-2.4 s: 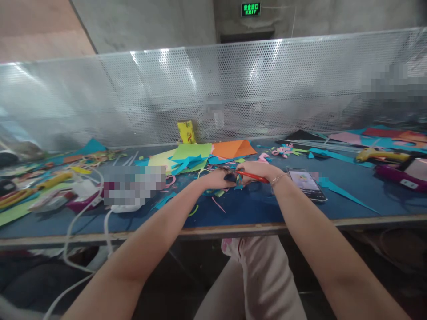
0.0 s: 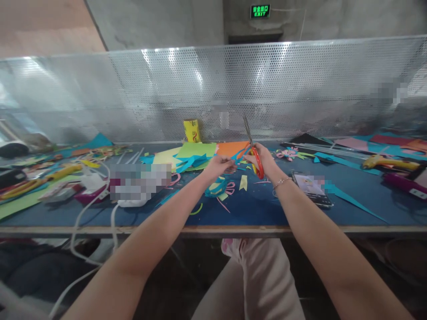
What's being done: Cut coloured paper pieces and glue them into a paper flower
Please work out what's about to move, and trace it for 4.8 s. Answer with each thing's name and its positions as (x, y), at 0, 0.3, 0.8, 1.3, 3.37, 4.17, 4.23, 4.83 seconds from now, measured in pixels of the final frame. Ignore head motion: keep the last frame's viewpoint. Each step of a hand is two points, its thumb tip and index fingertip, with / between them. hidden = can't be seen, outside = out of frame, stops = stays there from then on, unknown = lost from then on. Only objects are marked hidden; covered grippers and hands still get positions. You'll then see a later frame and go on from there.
red and yellow scissors: (254, 151) (251, 153) (247, 166) (246, 164) (247, 157) (245, 163) stops
narrow blue paper strip: (239, 155) (221, 146) (218, 142) (225, 142) (235, 161) (222, 152) (223, 153) (226, 155)
left hand: (237, 161)/(234, 165) (223, 150)/(221, 154) (221, 149)/(218, 153) (227, 152)/(224, 155) (234, 161)/(233, 162) (222, 154)/(221, 152) (223, 155)/(222, 153) (225, 157)/(224, 154)
right hand: (241, 155)/(246, 149) (240, 157)/(244, 155) (235, 166)/(239, 166) (234, 165)/(238, 166) (242, 159)/(239, 154) (235, 166)/(236, 163) (235, 167)/(236, 163) (238, 164)/(239, 161)

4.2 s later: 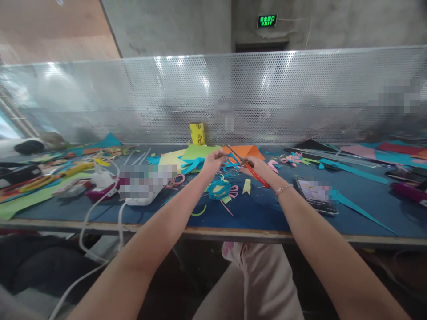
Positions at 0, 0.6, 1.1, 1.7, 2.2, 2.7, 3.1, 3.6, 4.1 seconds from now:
red and yellow scissors: (249, 167) (252, 167) (254, 163) (257, 158) (254, 174) (252, 180) (253, 178) (254, 173) (253, 172)
narrow blue paper strip: (228, 156) (230, 158) (236, 163) (244, 158) (246, 179) (246, 186) (246, 184) stops
left hand: (228, 159)/(227, 156) (229, 160)/(228, 157) (233, 163)/(230, 160) (244, 168)/(239, 167) (242, 181)/(240, 181) (243, 192)/(236, 189) (242, 189)/(240, 185) (244, 185)/(241, 181) (244, 188)/(243, 184)
right hand: (239, 171)/(240, 166) (242, 167)/(243, 165) (242, 164)/(245, 161) (245, 163)/(247, 158) (251, 185)/(253, 183) (251, 188)/(251, 188) (252, 187)/(250, 186) (253, 183)/(251, 182) (253, 183)/(251, 182)

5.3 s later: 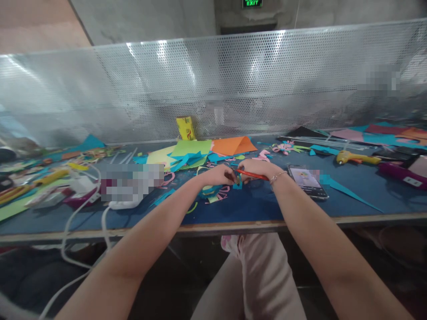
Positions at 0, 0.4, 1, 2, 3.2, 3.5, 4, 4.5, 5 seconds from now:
red and yellow scissors: (244, 173) (244, 174) (243, 175) (247, 174) (249, 170) (250, 167) (238, 160) stops
narrow blue paper strip: (238, 180) (237, 179) (237, 179) (239, 175) (239, 174) (229, 159) (207, 144) (214, 147) (216, 144)
left hand: (233, 185)/(237, 185) (233, 185)/(238, 184) (233, 185)/(237, 184) (232, 182)/(239, 177) (240, 180)/(235, 182) (233, 162)/(228, 169) (207, 145)/(203, 144) (215, 147)/(207, 146) (218, 148)/(213, 148)
right hand: (244, 182)/(241, 181) (244, 181)/(240, 181) (244, 182)/(240, 181) (241, 175)/(246, 174) (245, 166)/(247, 167) (242, 164)/(247, 164) (227, 164)/(233, 165) stops

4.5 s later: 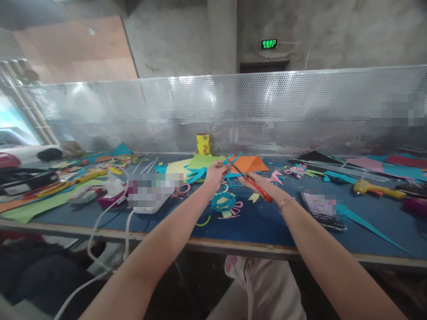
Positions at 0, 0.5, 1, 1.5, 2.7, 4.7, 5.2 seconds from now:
red and yellow scissors: (250, 180) (250, 180) (251, 180) (251, 179) (251, 179) (274, 188) (274, 188)
pale yellow notched paper strip: (254, 197) (254, 197) (254, 197) (254, 197) (254, 197) (254, 197) (258, 189)
left hand: (232, 165)/(224, 164) (234, 166)/(229, 166) (236, 169)/(232, 167) (236, 169)/(233, 167) (236, 165)/(232, 168) (244, 191)/(243, 195) (249, 202)/(259, 201)

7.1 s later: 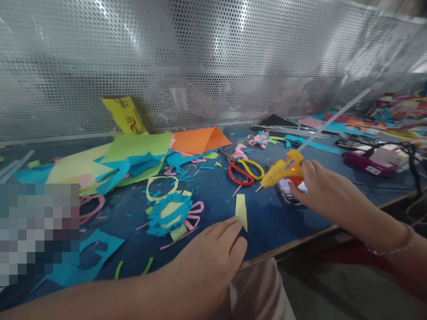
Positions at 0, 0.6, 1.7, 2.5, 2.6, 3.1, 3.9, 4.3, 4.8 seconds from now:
yellow hot glue gun: (284, 170) (269, 173) (270, 175) (271, 179) (272, 180) (273, 184) (274, 191) (276, 194) (295, 177)
left hand: (231, 264)/(244, 249) (232, 254)/(245, 238) (232, 244)/(246, 223) (233, 241)/(245, 223) (232, 241)/(244, 222) (231, 240)/(245, 223) (232, 239)/(246, 216) (234, 237)/(246, 209) (231, 240)/(245, 224)
right hand: (290, 185)/(296, 179) (282, 185)/(285, 183) (286, 187)/(290, 188) (285, 191)/(290, 190) (285, 192)/(290, 190) (286, 197)/(289, 191) (290, 203)/(294, 203) (292, 207)/(298, 209) (303, 194)/(313, 187)

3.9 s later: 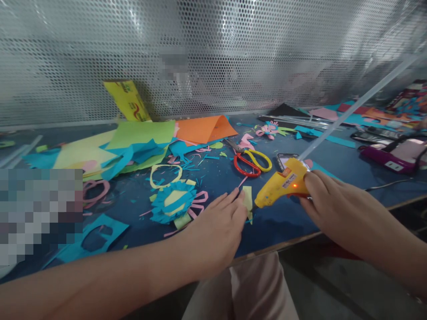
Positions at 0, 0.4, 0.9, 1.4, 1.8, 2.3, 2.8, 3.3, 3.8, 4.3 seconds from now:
narrow blue paper strip: hidden hidden hidden hidden (243, 193) (239, 190) (256, 210) (268, 220) (255, 209) (254, 207)
yellow hot glue gun: (285, 183) (287, 187) (309, 170) (333, 166) (364, 160) (364, 160) (364, 160) (364, 160) (364, 160) hidden
left hand: (237, 231)/(252, 209) (239, 229)/(253, 201) (237, 232)/(251, 217) (238, 210)/(245, 211) (239, 198)/(240, 202) (242, 207)/(243, 192) (237, 231)/(254, 221) (239, 241)/(255, 223) stops
right hand: (302, 197)/(305, 197) (304, 201)/(310, 204) (316, 188)/(328, 181) unknown

